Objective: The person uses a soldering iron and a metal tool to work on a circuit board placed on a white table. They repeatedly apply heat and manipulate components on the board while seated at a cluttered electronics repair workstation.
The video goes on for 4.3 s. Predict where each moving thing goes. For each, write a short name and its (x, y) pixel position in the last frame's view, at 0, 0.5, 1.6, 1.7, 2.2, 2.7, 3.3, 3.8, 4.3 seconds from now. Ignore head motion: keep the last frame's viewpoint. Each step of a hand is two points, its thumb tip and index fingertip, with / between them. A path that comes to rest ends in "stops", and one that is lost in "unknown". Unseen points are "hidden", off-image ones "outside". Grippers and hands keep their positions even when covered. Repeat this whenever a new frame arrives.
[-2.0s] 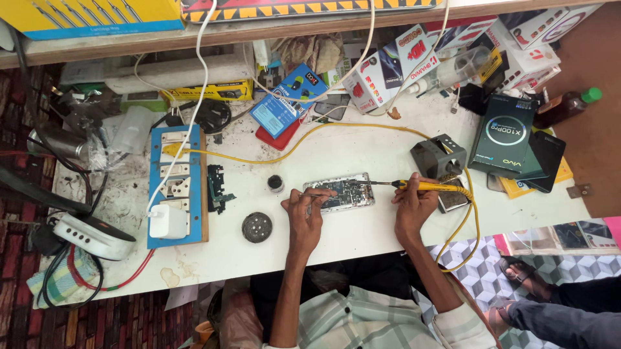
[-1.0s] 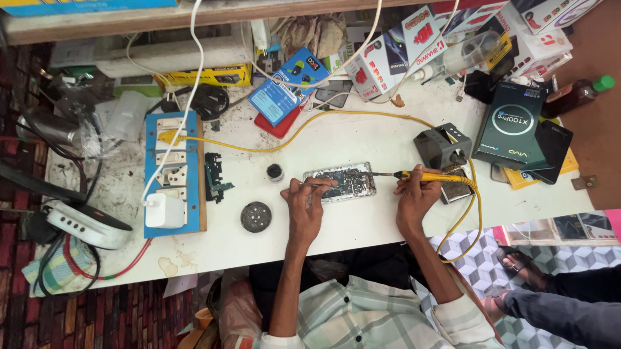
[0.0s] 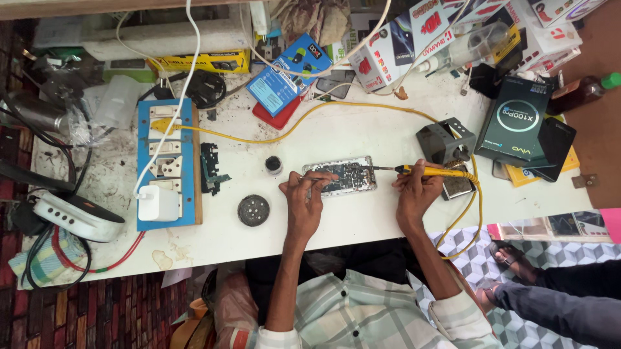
yellow soldering iron: (425, 171) (426, 173) (429, 175) (430, 176) (429, 176) (429, 178) (431, 178) (427, 175) (436, 188)
right hand: (423, 160)/(418, 166) (422, 162)/(420, 168) (426, 165)/(425, 169) (429, 167)/(428, 169) (430, 167)/(428, 171) (429, 168)/(427, 172) (429, 169)/(429, 173) (426, 166)/(425, 173) (443, 177)/(437, 186)

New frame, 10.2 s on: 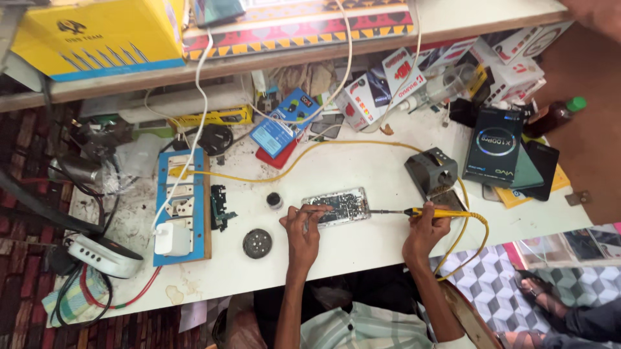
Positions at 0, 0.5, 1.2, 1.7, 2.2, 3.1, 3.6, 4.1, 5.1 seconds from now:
yellow soldering iron: (427, 212) (426, 210) (429, 209) (427, 201) (425, 199) (430, 203) (436, 203) (433, 204) (419, 202)
opened phone with exposed circuit board: (337, 207) (337, 207) (337, 207) (337, 207) (337, 207) (342, 203) (345, 209) (339, 220) (344, 219)
metal tweezers: (312, 212) (313, 211) (315, 207) (313, 208) (313, 210) (328, 178) hidden hidden (310, 197)
left hand: (318, 211)/(326, 214) (319, 211)/(330, 210) (321, 207)/(331, 204) (322, 206)/(331, 206) (320, 210)/(329, 209) (334, 181)/(328, 177) (334, 210)/(317, 195) (330, 222)/(322, 237) (304, 192)/(319, 194)
right hand: (430, 202)/(426, 210) (429, 200)/(426, 208) (432, 198)/(429, 206) (431, 190)/(428, 199) (428, 189)/(426, 196) (433, 193)/(430, 201) (443, 194)/(436, 204) (447, 194)/(436, 204) (424, 190)/(421, 197)

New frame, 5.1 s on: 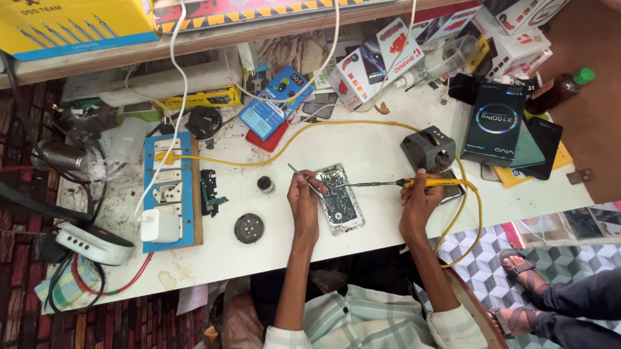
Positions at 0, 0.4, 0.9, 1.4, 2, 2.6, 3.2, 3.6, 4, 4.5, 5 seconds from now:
metal tweezers: (305, 179) (296, 175) (307, 167) (308, 166) (308, 168) (306, 173) (309, 174) (310, 172) (308, 176) (310, 172) (314, 173)
left hand: (298, 174)/(314, 176) (295, 173)/(304, 172) (305, 166)/(312, 166) (306, 163)/(312, 165) (311, 168)/(318, 166) (312, 176)/(320, 177) (311, 176)/(320, 176) (309, 175)/(319, 176) (308, 178)/(317, 178) (309, 173)/(319, 171) (312, 176)/(322, 170)
right hand: (422, 170)/(419, 178) (409, 170)/(408, 178) (417, 170)/(414, 179) (413, 172)/(413, 179) (412, 169)/(411, 177) (416, 172)/(414, 179) (415, 172)/(416, 180) (413, 172)/(414, 179) (412, 172)/(414, 178) stops

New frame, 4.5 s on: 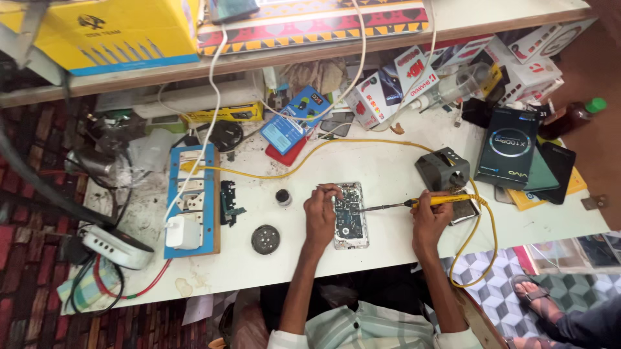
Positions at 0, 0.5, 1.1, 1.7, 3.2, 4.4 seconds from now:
metal tweezers: (328, 190) (331, 191) (319, 192) (326, 191) (352, 225) (330, 201)
left hand: (327, 191)/(336, 189) (329, 194)/(339, 189) (323, 189)/(333, 190) (327, 190)/(335, 190) (332, 207)/(340, 205) (335, 209)/(328, 211)

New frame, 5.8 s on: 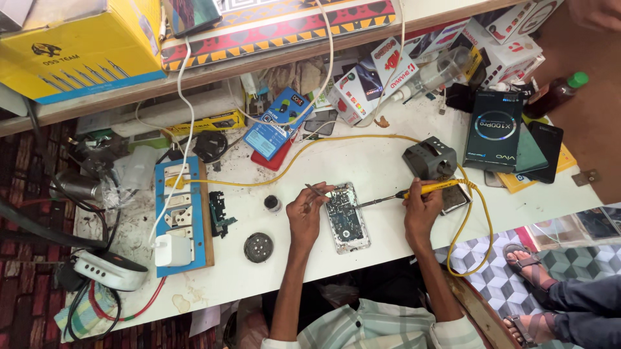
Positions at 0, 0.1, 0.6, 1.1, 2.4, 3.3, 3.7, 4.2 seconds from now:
yellow soldering iron: (417, 191) (418, 191) (420, 192) (421, 193) (410, 207) (414, 215) (422, 205) (421, 194)
left hand: (323, 194)/(325, 184) (321, 195)/(321, 185) (323, 197)/(326, 193) stops
right hand: (417, 178)/(416, 185) (418, 180)/(417, 186) (420, 180)/(420, 186) (423, 184)/(423, 191) (406, 200)/(412, 204) (411, 206)/(417, 211) (428, 196)/(427, 202) (423, 183)/(422, 191)

